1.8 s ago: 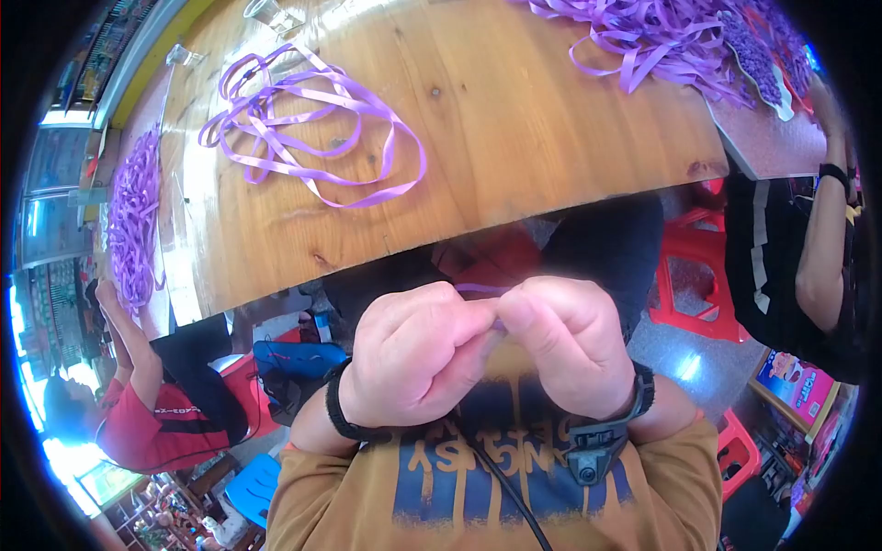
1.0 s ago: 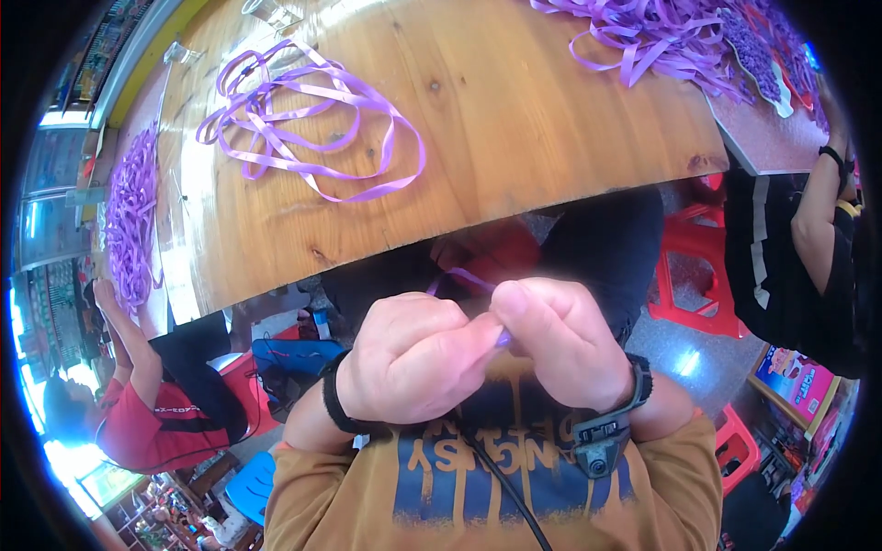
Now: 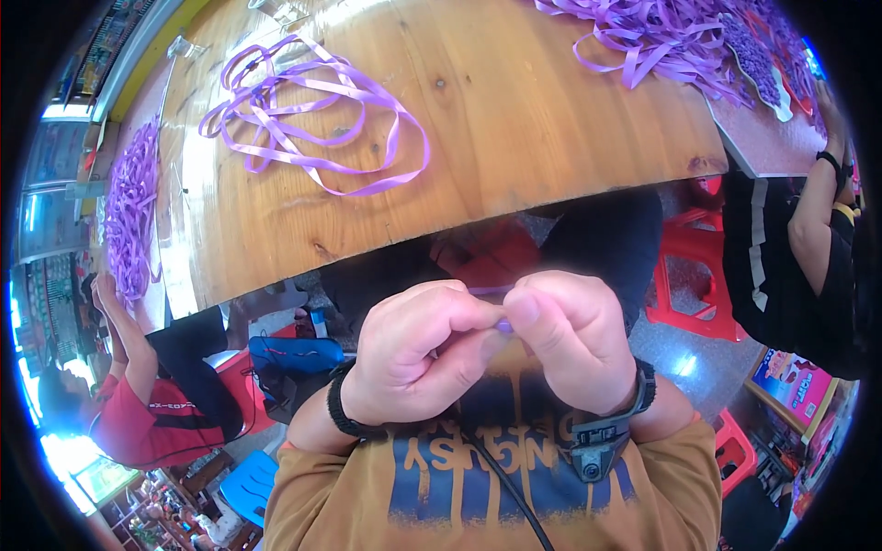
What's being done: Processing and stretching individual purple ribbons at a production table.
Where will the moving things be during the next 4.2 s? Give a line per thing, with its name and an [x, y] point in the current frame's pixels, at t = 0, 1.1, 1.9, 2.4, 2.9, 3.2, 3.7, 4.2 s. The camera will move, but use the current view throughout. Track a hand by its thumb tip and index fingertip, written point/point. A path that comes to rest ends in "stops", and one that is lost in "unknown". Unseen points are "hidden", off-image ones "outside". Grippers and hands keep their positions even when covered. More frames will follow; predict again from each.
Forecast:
purple ribbon: [488, 292] [480, 283] [483, 288] [475, 293] [453, 288] [480, 308] [486, 281] [340, 122]
left hand: [498, 337]/[489, 323] [501, 314]/[495, 305] [482, 336]/[491, 316] [490, 334]/[476, 314] [473, 316]/[465, 302] [466, 319]/[472, 282] [448, 269]/[479, 268] [116, 187]/[173, 154]
right hand: [511, 301]/[499, 329] [517, 283]/[492, 322] [505, 335]/[502, 355] [505, 293]/[458, 347] [484, 302]/[487, 368] [500, 279]/[480, 345] [514, 295]/[503, 311] [714, 215]/[663, 104]

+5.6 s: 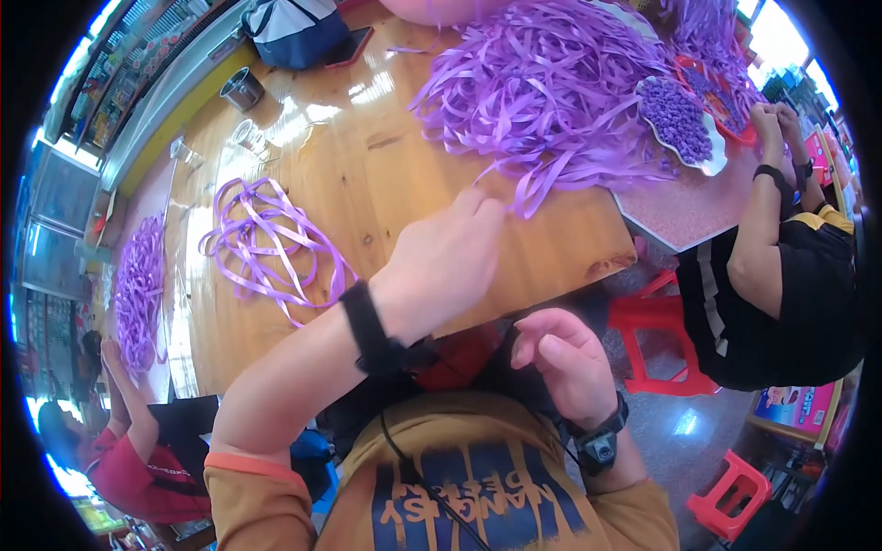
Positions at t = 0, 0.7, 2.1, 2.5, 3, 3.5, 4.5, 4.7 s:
purple ribbon: [488, 172] [451, 327] [375, 390] [394, 403] [411, 381] [484, 255] [477, 280] [485, 279]
left hand: [492, 242]/[490, 222] [401, 446]/[412, 444] [395, 410]/[404, 392] [364, 401]/[367, 387] [286, 399]/[302, 389] [226, 142]/[224, 138] [276, 130]/[270, 131] [293, 132]/[290, 133]
right hand: [547, 341]/[525, 325] [500, 372]/[483, 312] [408, 433]/[389, 367] [405, 422]/[388, 376] [428, 392]/[423, 378] [504, 260]/[501, 259] [492, 284]/[491, 278] [500, 276]/[495, 275]

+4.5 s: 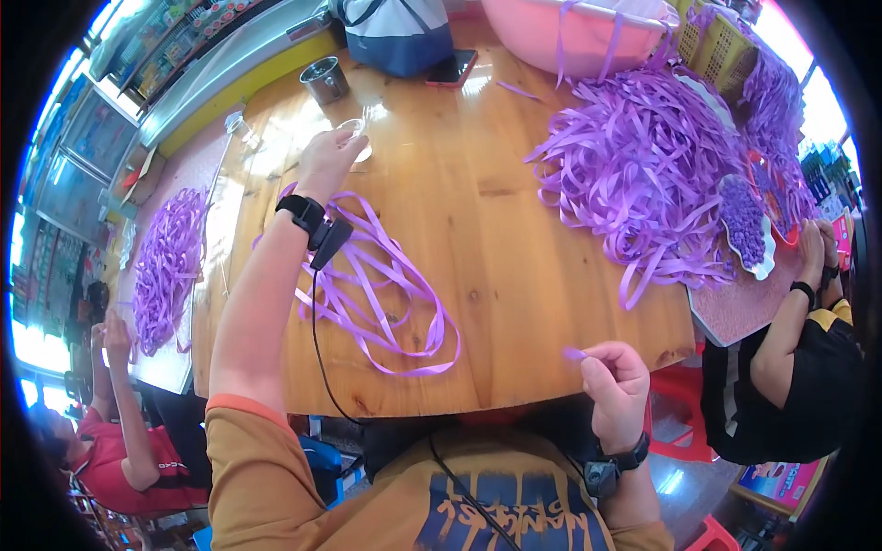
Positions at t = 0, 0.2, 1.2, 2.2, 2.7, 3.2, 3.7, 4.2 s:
purple ribbon: [575, 355] [585, 358] [544, 451] [506, 454] [495, 455] [479, 474] [482, 472] [490, 467]
left hand: [364, 137]/[352, 135] [385, 146]/[376, 144] [527, 461]/[545, 445] [495, 453]/[492, 450] [488, 459]/[490, 457] [475, 470]/[478, 469] [474, 468]/[477, 459] [475, 462]/[484, 457]
right hand: [587, 362]/[588, 356] [600, 358]/[594, 355] [561, 452]/[556, 450] [510, 463]/[513, 449] [511, 465]/[511, 458] [496, 479]/[500, 478] [500, 488]/[504, 487] [511, 475]/[514, 472]

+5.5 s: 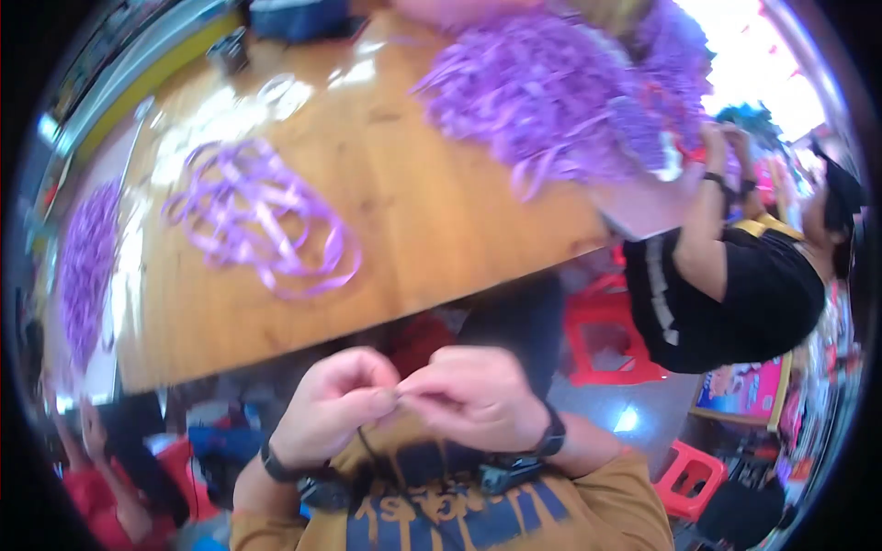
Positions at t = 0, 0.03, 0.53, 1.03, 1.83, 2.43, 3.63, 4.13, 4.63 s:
purple ribbon: [398, 397] [394, 396] [385, 384] [390, 397] [392, 405] [386, 376] [511, 373] [497, 392] [574, 377]
left hand: [387, 395]/[389, 391] [385, 395]/[385, 390] [369, 384]/[368, 375] [378, 393]/[393, 384] [382, 409]/[378, 408] [429, 425]/[431, 362] [254, 402]/[259, 409] [246, 411]/[250, 415] [448, 424]/[442, 414]
right hand: [410, 398]/[407, 393] [408, 399]/[405, 393] [413, 395]/[415, 385] [411, 406]/[416, 393] [411, 415]/[422, 407] [424, 389]/[416, 381] [702, 283]/[690, 289] [676, 308]/[677, 299] [472, 432]/[431, 390]

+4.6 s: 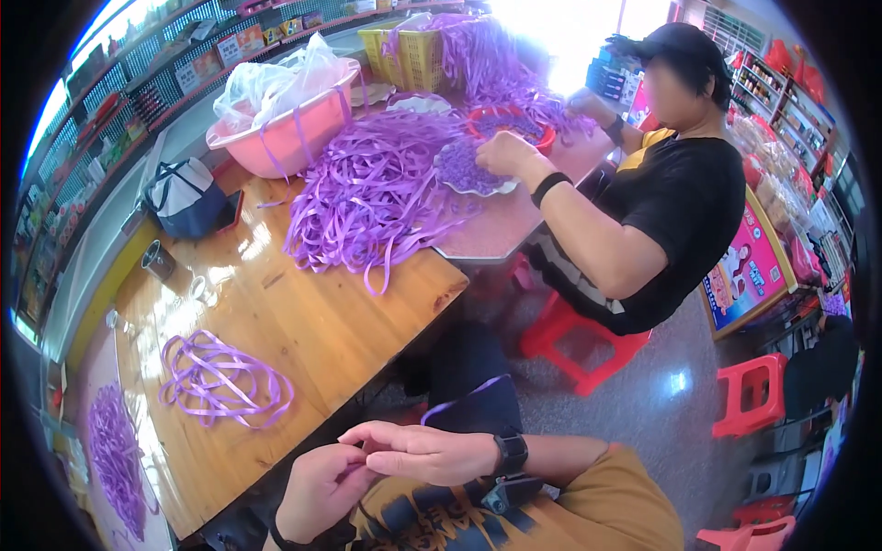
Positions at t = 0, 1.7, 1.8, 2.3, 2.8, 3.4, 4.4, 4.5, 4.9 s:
purple ribbon: [462, 399] [413, 394] [423, 395] [446, 397] [439, 395] [440, 397] [448, 395] stops
left hand: [376, 470]/[370, 465] [310, 444]/[320, 443] [321, 439]/[322, 433] [330, 449]/[338, 453] [343, 456]/[343, 452] [351, 471]/[353, 468] [341, 461]/[336, 453] [342, 459]/[337, 453] [345, 464]/[344, 459]
right hand: [372, 465]/[345, 447] [328, 441]/[327, 436] [328, 442]/[326, 436] [338, 444]/[327, 433] [347, 451]/[343, 446] [356, 465]/[353, 459] [350, 456]/[345, 451] [349, 453]/[345, 449] [354, 458]/[357, 454]

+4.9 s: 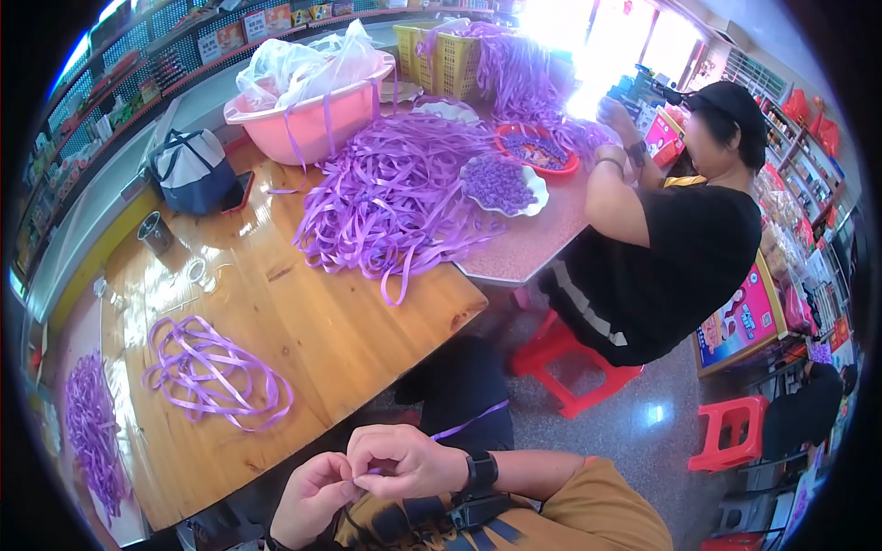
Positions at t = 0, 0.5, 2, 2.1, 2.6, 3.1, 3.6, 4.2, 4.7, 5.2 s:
purple ribbon: [466, 424] [460, 418] [451, 411] [450, 410] [460, 414] [462, 416] [434, 414] [462, 418] [465, 422] [360, 445]
left hand: [350, 482]/[349, 477] [354, 490]/[350, 483] [348, 475]/[338, 470] [342, 472]/[338, 467] [336, 464]/[342, 458] [340, 465]/[345, 461] [320, 456]/[323, 453] [310, 461]/[316, 459] [354, 466]/[346, 447] [183, 333]/[189, 320]
right hand: [364, 479]/[368, 476] [364, 483]/[363, 480] [356, 470]/[360, 462] [356, 468]/[360, 460] [353, 461]/[358, 458] [360, 461]/[359, 459] [328, 457]/[326, 453] [333, 455]/[330, 447] [354, 460]/[355, 453] [378, 441]/[380, 436]

